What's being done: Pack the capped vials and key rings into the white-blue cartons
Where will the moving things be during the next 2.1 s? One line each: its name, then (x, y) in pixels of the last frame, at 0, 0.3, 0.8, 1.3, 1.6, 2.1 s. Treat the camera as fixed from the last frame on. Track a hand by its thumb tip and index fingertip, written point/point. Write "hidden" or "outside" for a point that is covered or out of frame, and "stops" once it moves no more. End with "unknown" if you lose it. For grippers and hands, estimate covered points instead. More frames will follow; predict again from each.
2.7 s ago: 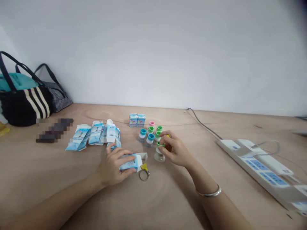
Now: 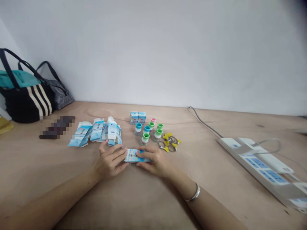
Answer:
white-blue carton: (136, 156) (136, 156) (135, 154) (137, 156) (136, 158) (98, 128)
left hand: (127, 161)/(129, 154) (126, 162)/(125, 157) (127, 157)/(133, 152) (129, 149)/(133, 144) (128, 151)/(130, 152) (98, 128)/(96, 125)
right hand: (138, 164)/(137, 155) (139, 165)/(137, 156) (141, 159)/(134, 153) (144, 148)/(142, 146) (143, 153)/(143, 150) (143, 154)/(142, 148)

